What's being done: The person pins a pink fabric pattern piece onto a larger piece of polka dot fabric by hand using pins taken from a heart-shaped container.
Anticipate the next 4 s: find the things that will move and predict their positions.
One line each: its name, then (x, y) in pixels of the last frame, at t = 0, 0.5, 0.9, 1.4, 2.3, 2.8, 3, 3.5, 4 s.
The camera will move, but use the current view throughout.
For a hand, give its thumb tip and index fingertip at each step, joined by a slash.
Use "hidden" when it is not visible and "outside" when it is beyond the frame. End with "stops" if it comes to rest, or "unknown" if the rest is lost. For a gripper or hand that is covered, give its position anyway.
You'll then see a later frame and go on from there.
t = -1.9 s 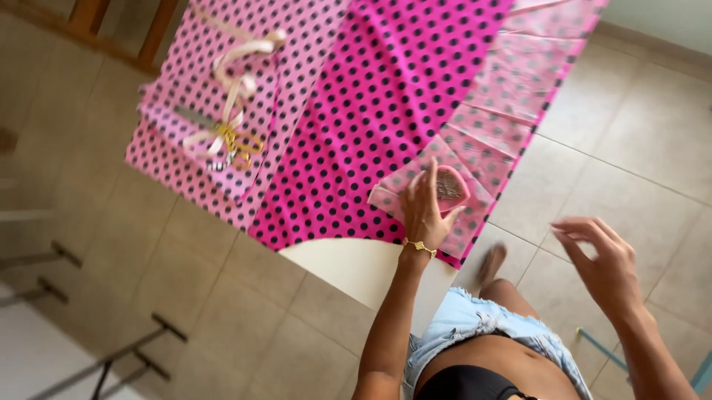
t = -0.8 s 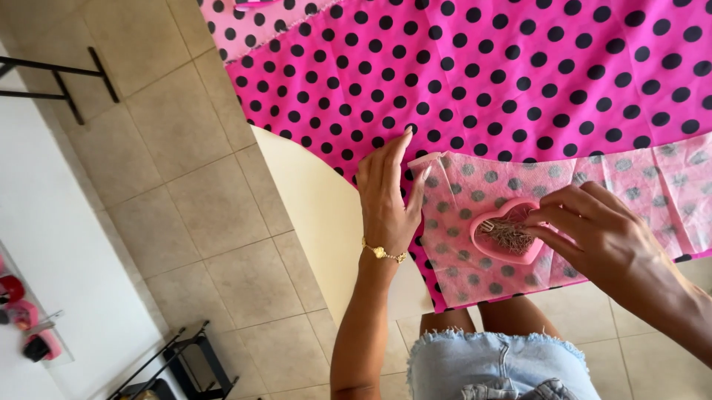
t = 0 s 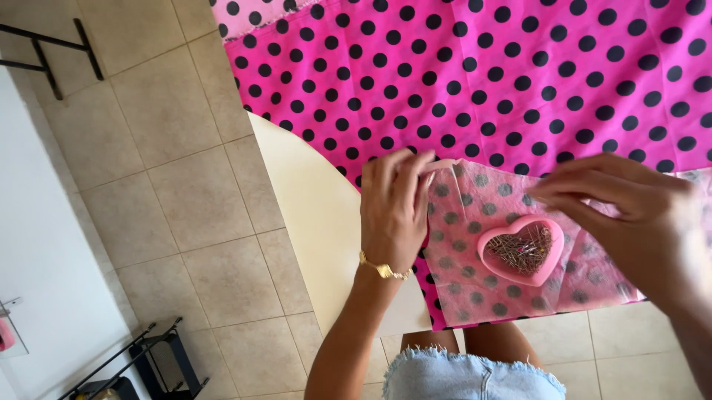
translucent pink pattern piece: (573, 239) (513, 202) stops
metal straight pin: (525, 192) (476, 173) (469, 168) (469, 169) hidden hidden hidden hidden hidden
metal straight pin: hidden hidden hidden hidden hidden (534, 242) (530, 230) (491, 216) (493, 166)
left hand: (427, 171)/(428, 153) (467, 207)/(459, 165) (467, 213)/(446, 163) (465, 209)/(439, 157) stops
right hand: (540, 203)/(536, 186) (488, 180)/(491, 174) (482, 179)/(484, 174) (486, 175)/(490, 183) (525, 254)/(534, 220) (555, 243)/(550, 237) (544, 240)/(540, 234) (514, 223)/(515, 218) (506, 165)/(506, 163)

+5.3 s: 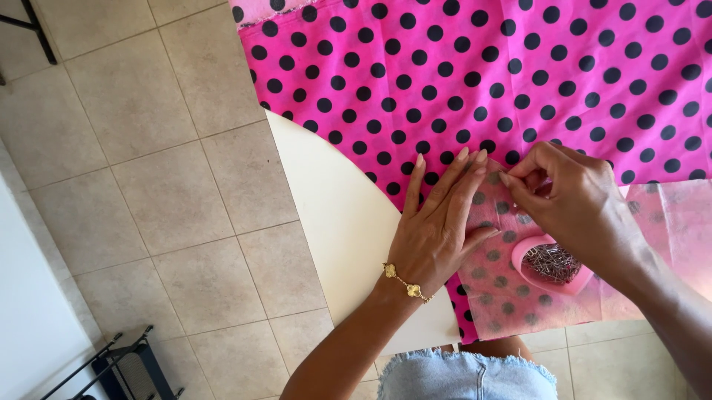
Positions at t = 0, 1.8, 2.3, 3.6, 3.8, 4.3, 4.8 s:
translucent pink pattern piece: (601, 272) (601, 272) (601, 272) outside outside outside outside
metal straight pin: hidden hidden hidden outside outside (575, 280) (499, 165)
left hand: (504, 223)/(482, 166) (508, 212)/(495, 159) (524, 315)/(520, 290) outside outside (593, 304)/(587, 278) (512, 209)/(497, 178)
right hand: (509, 182)/(518, 190) outside (561, 279)/(572, 248) outside outside (711, 251)/(707, 257) (506, 170)/(509, 161)

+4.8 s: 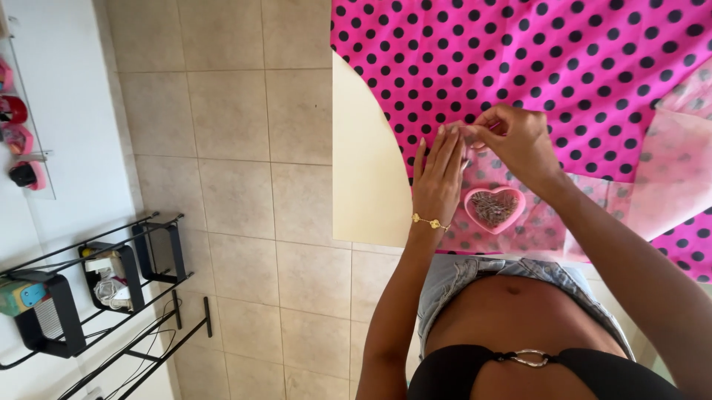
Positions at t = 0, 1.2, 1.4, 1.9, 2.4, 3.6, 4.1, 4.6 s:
translucent pink pattern piece: (617, 206) (617, 206) (617, 206) (617, 206) (617, 206) (617, 206) (605, 205) (596, 205)
metal straight pin: (469, 128) (453, 136) (452, 138) (452, 140) (453, 137) hidden hidden hidden
left hand: (466, 157)/(463, 133) (442, 163)/(441, 140) (442, 162)/(442, 144) (446, 159)/(445, 148) (447, 159)/(445, 148) (462, 163)/(443, 129) (464, 171)/(447, 134) (496, 236)/(506, 218)
right hand: (473, 133)/(477, 128) (461, 144)/(470, 144) (462, 145)/(472, 145) (461, 145)/(468, 140) (463, 142)/(465, 139) (532, 138)/(540, 119) unknown

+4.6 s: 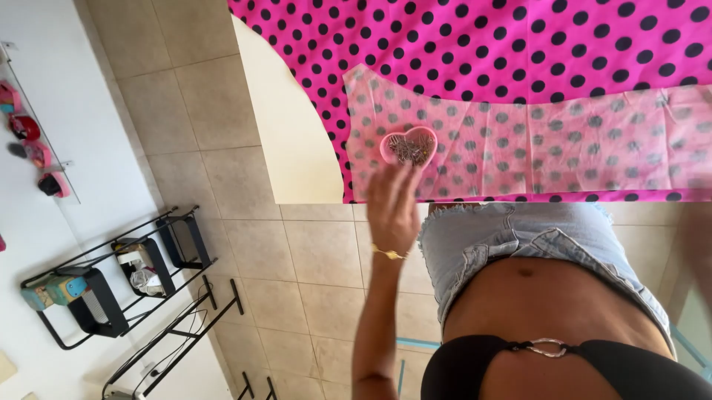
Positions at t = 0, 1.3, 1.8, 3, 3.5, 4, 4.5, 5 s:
metal straight pin: hidden (412, 142) (369, 66) (367, 81) (375, 82) (374, 87) (369, 97) (372, 97)
left hand: (409, 184)/(413, 164) (395, 225)/(400, 205) (376, 145)/(356, 106) (385, 165)/(360, 120) (383, 167)/(359, 123) (386, 166)/(359, 124) (391, 156)/(362, 112) (388, 154)/(362, 112)
right hand: (663, 157)/(652, 143) (411, 145)/(417, 139) (374, 64)/(373, 60) (381, 63)/(364, 80) (392, 69)/(377, 86) (386, 71)/(371, 96) (375, 90)/(365, 93) (383, 85)/(371, 92)

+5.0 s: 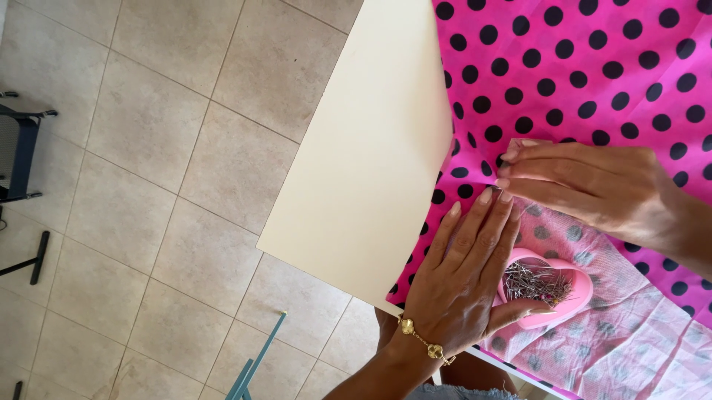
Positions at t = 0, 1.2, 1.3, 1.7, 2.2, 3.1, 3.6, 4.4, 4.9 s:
metal straight pin: (500, 181) (488, 192) stops
metal straight pin: hidden hidden (537, 296) (557, 310) (540, 301) (468, 223) (482, 219) (482, 219) (476, 225)
left hand: (548, 311)/(518, 211) (489, 347)/(481, 280) (489, 346)/(480, 280) (489, 349)/(480, 281) (491, 351)/(480, 280) (496, 330)/(474, 259) (485, 327)/(470, 262) (487, 331)/(469, 265) (474, 298)/(456, 251)
right hand: (534, 180)/(519, 181) (538, 304)/(547, 285) (549, 315)/(555, 291) (569, 330)/(566, 312) (562, 332)/(559, 307) (505, 229)/(480, 221) (508, 223)/(492, 220) (499, 220)/(495, 230) (487, 221)/(484, 231)

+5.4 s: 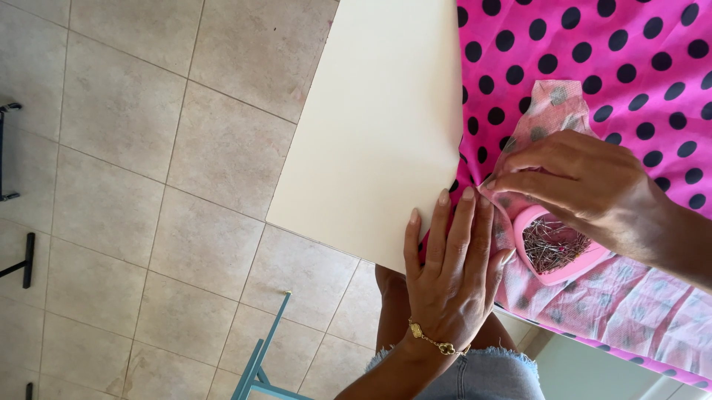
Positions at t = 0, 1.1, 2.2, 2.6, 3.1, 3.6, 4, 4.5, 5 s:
metal straight pin: (484, 186) hidden (471, 178) hidden hidden hidden hidden hidden hidden
metal straight pin: hidden hidden (617, 105) (462, 211) (458, 226) (467, 220) (469, 218) (467, 217) (459, 226)
left hand: (509, 246)/(487, 201) (507, 243)/(511, 196) (508, 306)/(478, 252) (503, 298)/(471, 259) (499, 316)/(468, 267) (503, 309)/(469, 264) (502, 305)/(469, 262) (509, 297)/(464, 244) (505, 289)/(463, 240)
right hand: (504, 195)/(500, 184) (573, 271)/(571, 238) (644, 117)/(607, 111) (513, 210)/(466, 210) (505, 211)/(458, 223) (495, 214)/(472, 231) (499, 212)/(472, 230) (516, 220)/(481, 223) (494, 222)/(482, 230)

